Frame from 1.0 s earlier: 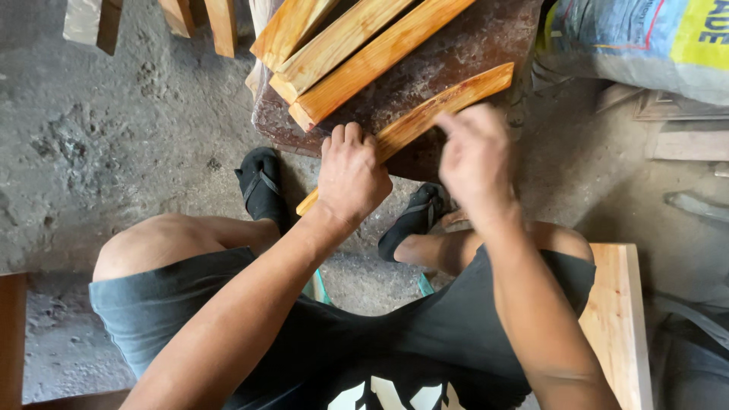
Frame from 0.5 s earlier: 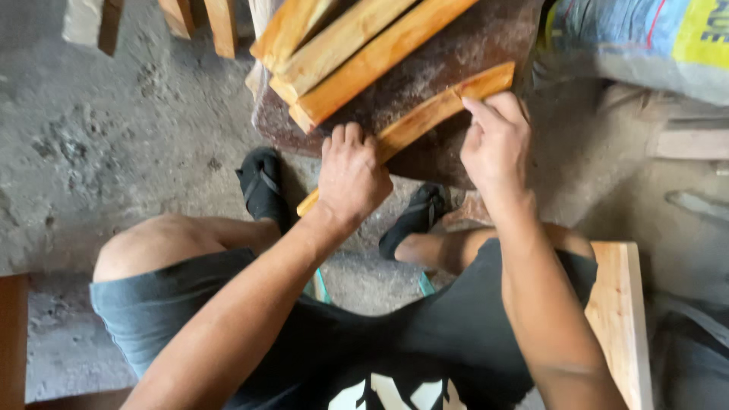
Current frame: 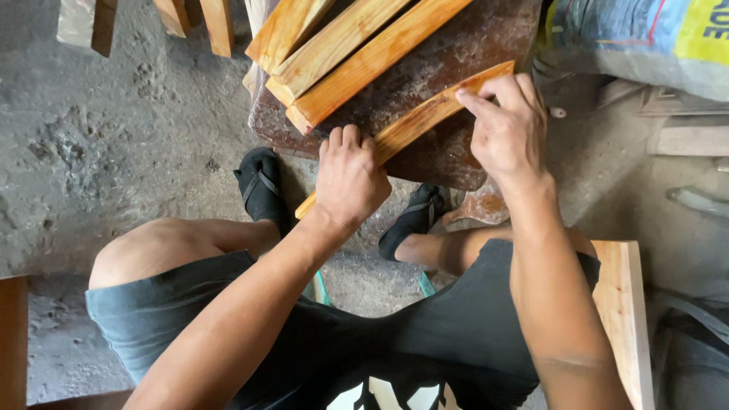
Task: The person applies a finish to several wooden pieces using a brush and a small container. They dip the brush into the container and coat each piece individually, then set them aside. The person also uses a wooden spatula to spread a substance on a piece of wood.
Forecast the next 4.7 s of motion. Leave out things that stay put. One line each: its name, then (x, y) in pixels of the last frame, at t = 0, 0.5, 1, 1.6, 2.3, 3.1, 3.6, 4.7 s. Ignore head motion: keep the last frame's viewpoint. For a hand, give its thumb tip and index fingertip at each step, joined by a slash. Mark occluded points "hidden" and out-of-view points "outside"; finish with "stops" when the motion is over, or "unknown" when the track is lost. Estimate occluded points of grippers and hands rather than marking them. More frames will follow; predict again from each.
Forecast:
thin wooden spatula stick: (469, 98) (459, 102) hidden hidden (469, 88) (483, 118) (486, 114) (460, 118)
left hand: (375, 167)/(369, 153) (373, 167)/(367, 154) (374, 168)/(367, 156) (373, 167)/(367, 155) (373, 168)/(367, 153) (373, 167)/(373, 128) (373, 167)/(374, 125) (377, 174)/(374, 153)
right hand: (484, 107)/(463, 94) (468, 127)/(458, 104) (445, 138)/(441, 115) (462, 128)/(448, 108) (473, 118)/(461, 96) (489, 147)/(487, 121) (497, 134)/(493, 114) (483, 135)/(465, 120)

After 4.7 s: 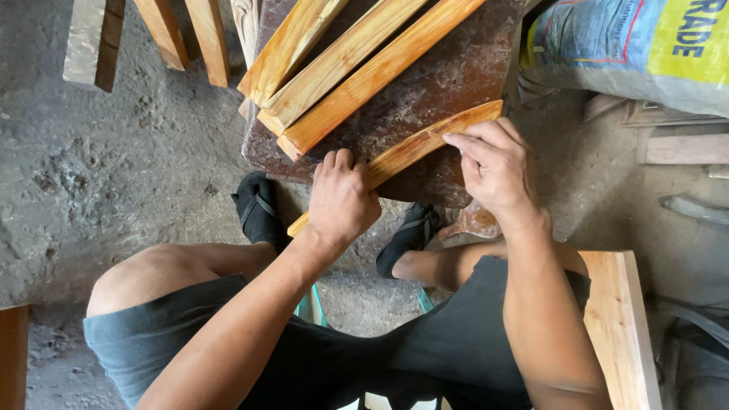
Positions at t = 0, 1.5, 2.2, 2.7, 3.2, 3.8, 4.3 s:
thin wooden spatula stick: (443, 137) (450, 134) (456, 133) (454, 112) (449, 127) (437, 133) hidden
right hand: (466, 151)/(448, 138) (466, 135)/(468, 133) (472, 147)/(458, 130) (473, 127)/(461, 113) (461, 147)/(449, 125) (447, 151)/(438, 130) (454, 150)/(442, 131)

